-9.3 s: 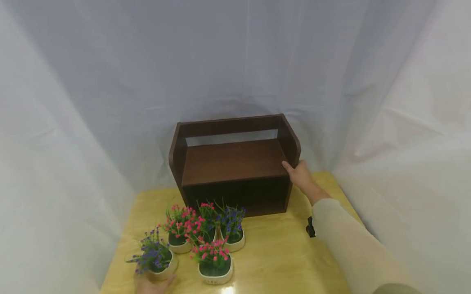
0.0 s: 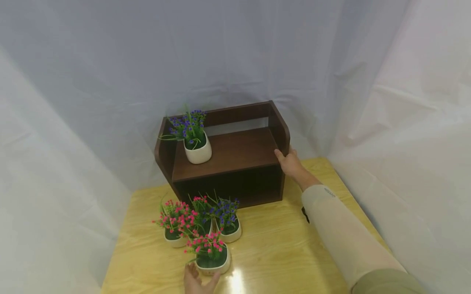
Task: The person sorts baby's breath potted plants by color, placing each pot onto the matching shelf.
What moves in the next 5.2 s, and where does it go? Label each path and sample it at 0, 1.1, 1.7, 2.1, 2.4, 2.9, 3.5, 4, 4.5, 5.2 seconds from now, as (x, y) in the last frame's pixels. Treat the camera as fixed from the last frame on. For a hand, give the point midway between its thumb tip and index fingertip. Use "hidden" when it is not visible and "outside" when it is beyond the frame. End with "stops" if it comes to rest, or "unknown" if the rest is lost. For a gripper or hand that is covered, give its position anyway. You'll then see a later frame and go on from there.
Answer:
white pot with pink flowers: (211, 255) (213, 253) (212, 256) (216, 259) (229, 259) (247, 251) (261, 230) (264, 215) (265, 202) (265, 200)
left hand: (199, 262) (209, 256) (207, 260) (209, 263) (220, 262) (236, 254) (250, 233) (253, 220) (255, 206) (254, 204)

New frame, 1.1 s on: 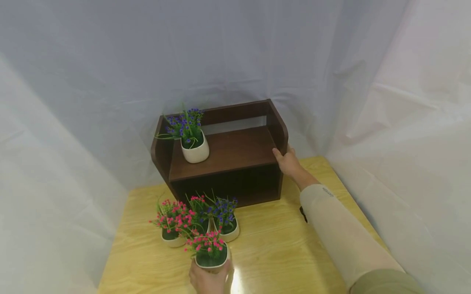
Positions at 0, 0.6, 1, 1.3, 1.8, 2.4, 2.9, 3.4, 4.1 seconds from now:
white pot with pink flowers: (210, 253) (210, 256) (213, 259) (227, 259) (245, 251) (259, 230) (262, 215) (263, 202) (263, 200)
left hand: (207, 256) (205, 260) (207, 263) (218, 262) (234, 254) (248, 233) (251, 219) (253, 205) (252, 203)

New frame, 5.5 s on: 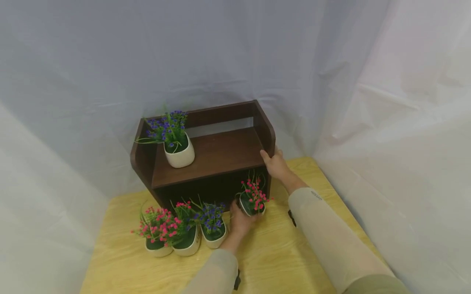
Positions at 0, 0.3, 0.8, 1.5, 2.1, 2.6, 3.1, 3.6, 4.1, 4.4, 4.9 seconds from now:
white pot with pink flowers: (252, 200) (253, 199) (251, 192) (249, 186) stops
left hand: (242, 205) (244, 204) (243, 197) (239, 189) (238, 189) (239, 192) (243, 206) (243, 219) (232, 239) (214, 245) (203, 239)

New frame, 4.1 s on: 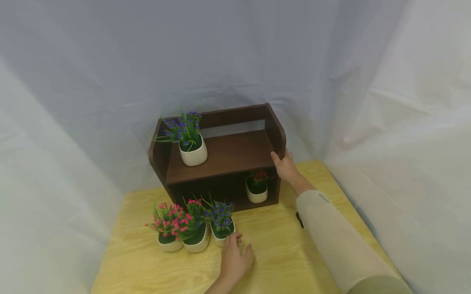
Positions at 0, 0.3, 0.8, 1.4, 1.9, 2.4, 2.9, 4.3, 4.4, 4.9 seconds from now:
white pot with purple flowers: (222, 224) (222, 224) (222, 224) (224, 223) (226, 222) (228, 222) (232, 223) (235, 193) (236, 189) (241, 170)
left hand: (240, 238) (222, 242) (213, 236) (217, 229) (219, 227) (222, 227) (225, 227) (229, 203) (230, 199) (235, 180)

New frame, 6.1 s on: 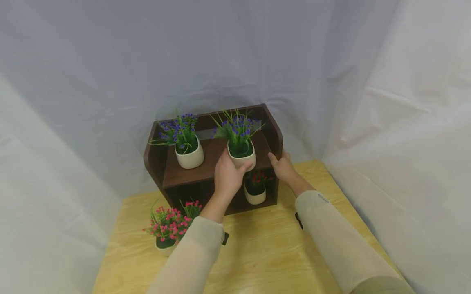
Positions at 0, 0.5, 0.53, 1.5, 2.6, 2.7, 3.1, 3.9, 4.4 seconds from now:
left hand: (236, 155) (233, 150) (233, 149) (233, 147) (219, 157) (220, 158) (221, 175) (215, 228) (199, 254)

